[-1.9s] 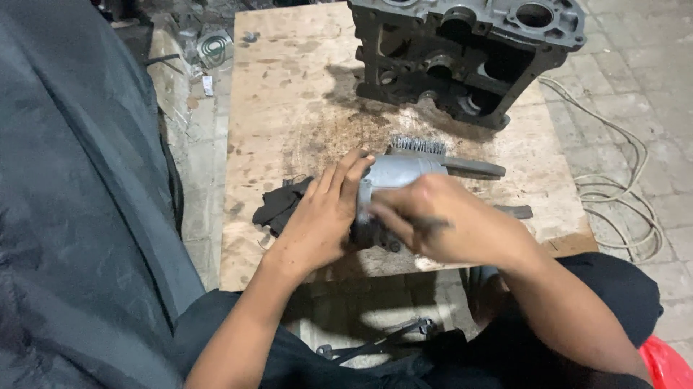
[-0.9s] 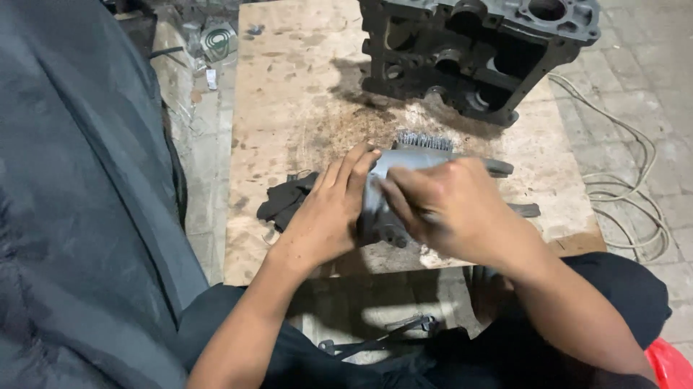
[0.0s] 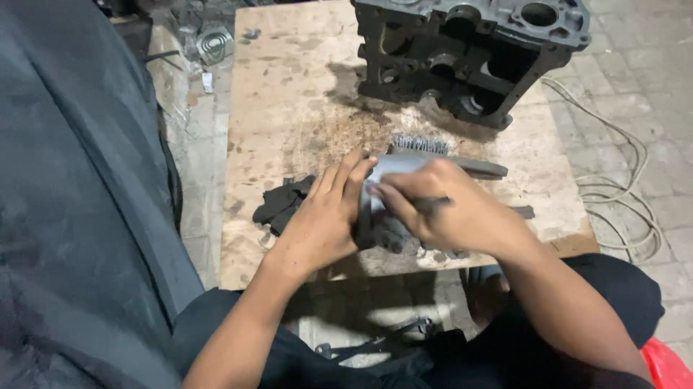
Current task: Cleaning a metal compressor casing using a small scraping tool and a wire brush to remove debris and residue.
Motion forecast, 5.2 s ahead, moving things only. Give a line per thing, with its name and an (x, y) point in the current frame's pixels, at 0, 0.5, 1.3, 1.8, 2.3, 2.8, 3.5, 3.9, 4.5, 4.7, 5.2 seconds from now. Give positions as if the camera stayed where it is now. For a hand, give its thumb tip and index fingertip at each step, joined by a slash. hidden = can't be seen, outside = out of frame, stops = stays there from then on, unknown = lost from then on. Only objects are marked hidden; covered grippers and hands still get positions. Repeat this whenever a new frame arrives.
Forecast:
small thin-handled wire brush: (414, 202) (448, 197) (414, 211) (429, 192) (425, 200) (424, 208) (480, 175) (490, 177) (442, 203) (477, 206) (427, 192)
left hand: (357, 228)/(375, 158) (356, 225)/(375, 158) (365, 231)/(365, 154) (364, 232)/(368, 151) (364, 228)/(366, 154) (367, 229)/(367, 154) (392, 230)/(365, 155) (387, 225)/(368, 156) (364, 233)/(369, 153) (352, 226)/(371, 154) (365, 232)/(368, 157)
right hand: (382, 188)/(395, 217) (406, 173)/(420, 209) (377, 189)/(398, 222) (404, 161)/(423, 184) (390, 178)/(411, 209) (391, 190)/(408, 216) (436, 142)/(466, 177) (460, 144)/(432, 135) (406, 175)/(381, 192) (435, 188)/(413, 213) (402, 172)/(363, 170)

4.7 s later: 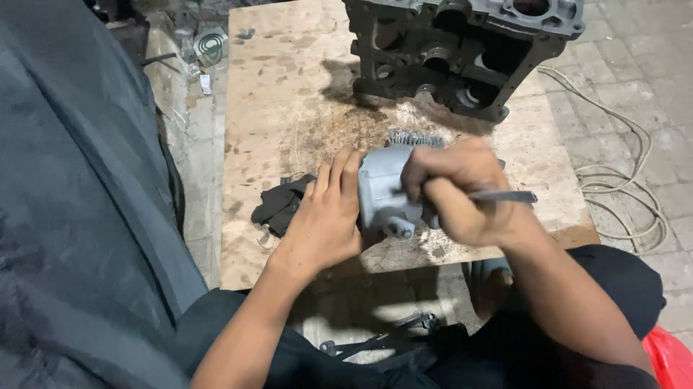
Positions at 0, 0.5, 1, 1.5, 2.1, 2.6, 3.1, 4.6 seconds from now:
small thin-handled wire brush: (468, 196) (419, 183) (432, 192) (426, 195) (424, 195) (420, 201) (465, 191) (428, 211)
left hand: (347, 220)/(363, 148) (361, 225)/(360, 151) (361, 225)/(364, 154) (366, 233)/(365, 156) (359, 227)/(367, 156) (353, 228)/(365, 156) (383, 227)/(362, 153) (347, 224)/(361, 169)
right hand: (426, 179)/(405, 204) (393, 164)/(354, 164) (404, 167)/(357, 166) (395, 188)/(355, 190) (395, 178)/(348, 165) (409, 184)/(378, 178) (411, 181)/(414, 155) (401, 205)/(358, 206)

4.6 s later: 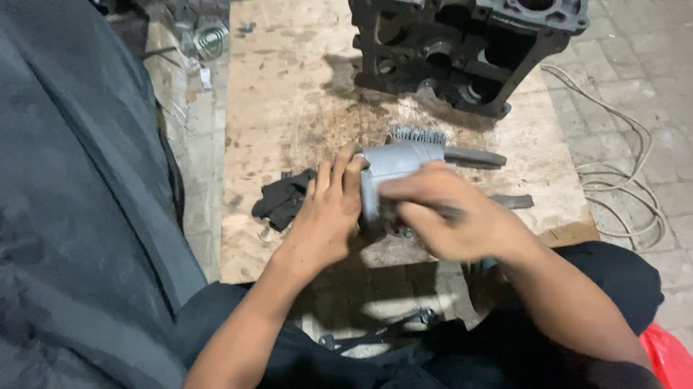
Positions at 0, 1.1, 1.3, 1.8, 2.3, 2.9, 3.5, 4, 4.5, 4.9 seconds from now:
small thin-handled wire brush: (429, 207) (422, 207) (418, 220) (426, 212) (419, 209) (425, 225) (440, 210) (430, 205) (418, 227) (404, 246)
left hand: (347, 222)/(361, 166) (376, 227)/(362, 161) (341, 226)/(361, 160) (351, 223)/(366, 159) (358, 224)/(362, 159) (339, 220)/(365, 161) (351, 224)/(367, 161) (359, 226)/(369, 163) (350, 226)/(369, 166) (336, 219)/(363, 158)
right hand: (403, 201)/(359, 202) (393, 178)/(356, 168) (391, 212)/(350, 217) (402, 189)/(364, 175) (393, 203)/(358, 196) (401, 211)/(357, 206) (417, 186)/(374, 181) (404, 194)/(384, 213) (393, 215)/(389, 247) (384, 216)/(362, 213)

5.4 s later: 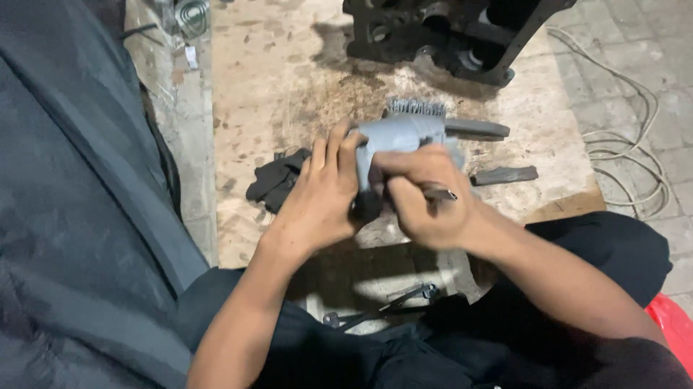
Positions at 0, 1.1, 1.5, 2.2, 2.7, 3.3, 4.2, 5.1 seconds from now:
small thin-handled wire brush: (422, 191) (424, 189) (447, 171) (432, 166) (427, 197) (432, 184) (434, 185) (440, 197)
left hand: (349, 204)/(367, 136) (349, 206)/(363, 128) (345, 197)/(356, 126) (338, 202)/(362, 137) (341, 212)/(364, 146) (354, 215)/(362, 152) (358, 211)/(370, 149) (353, 220)/(367, 151)
right hand: (395, 181)/(388, 208) (398, 181)/(370, 207) (415, 147)/(401, 178) (402, 147)/(376, 149) (403, 183)/(369, 199) (404, 180)/(378, 207) (402, 181)/(401, 215) (411, 176)/(359, 160)

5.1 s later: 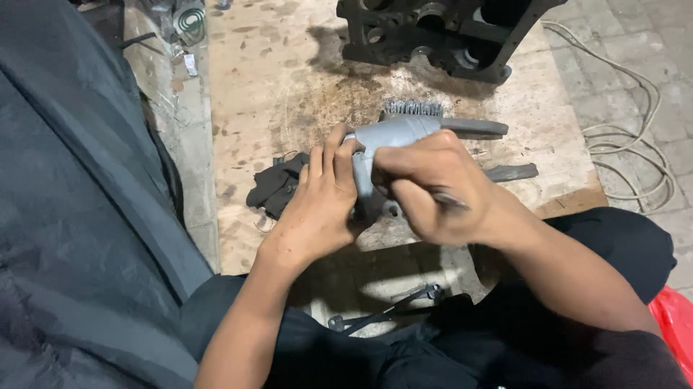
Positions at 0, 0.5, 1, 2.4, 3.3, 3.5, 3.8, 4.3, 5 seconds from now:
small thin-handled wire brush: (433, 194) (420, 185) (432, 180) (439, 200) (424, 219) (448, 205) (507, 130) (496, 107) (474, 125)
left hand: (350, 219)/(361, 150) (345, 215)/(360, 151) (342, 214)/(360, 149) (340, 206)/(359, 141) (342, 213)/(357, 144) (347, 209)/(360, 142) (346, 212)/(355, 148) (358, 211)/(355, 149) (342, 215)/(355, 152)
right hand: (404, 174)/(351, 159) (392, 171)/(377, 193) (399, 179)/(384, 210) (407, 172)/(404, 204) (392, 201)/(360, 202) (413, 191)/(393, 198) (499, 100)/(476, 119) (499, 118)/(489, 104) (487, 136)/(470, 100)

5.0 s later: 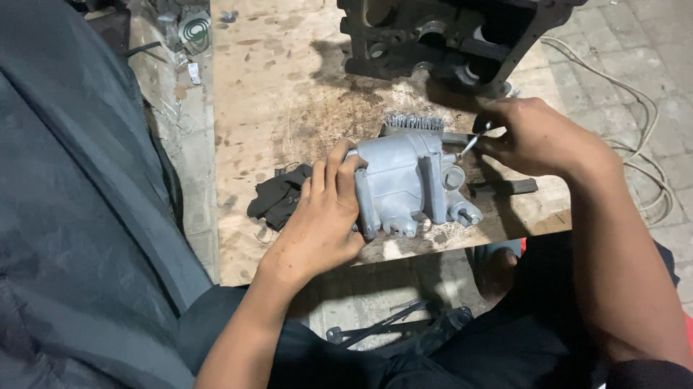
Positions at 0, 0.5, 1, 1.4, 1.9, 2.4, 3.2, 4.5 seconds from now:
grey metal compressor casing: (406, 184) (405, 185) (406, 186) (405, 185) (402, 176) (395, 170) (391, 171) (391, 164)
small thin-handled wire brush: (476, 138) (469, 131) (469, 133) (472, 131) (470, 147) (476, 172) (478, 162) (478, 162)
flat dark scraping tool: (506, 187) (506, 187) (506, 187) (506, 187) (506, 187) (504, 204) (534, 141) (427, 192)
left hand: (344, 227)/(358, 165) (347, 227)/(358, 164) (348, 230)/(359, 166) (350, 230)/(358, 166) (369, 217)/(351, 141) (365, 214)/(342, 132) (360, 218)/(342, 135) (364, 213)/(346, 133)
right hand: (490, 149)/(472, 113) (489, 147)/(478, 135) (497, 150)/(481, 140) (496, 149)/(481, 134) (493, 158)/(487, 138) (508, 209)/(510, 194) (508, 149)/(507, 126) (429, 216)/(412, 194)

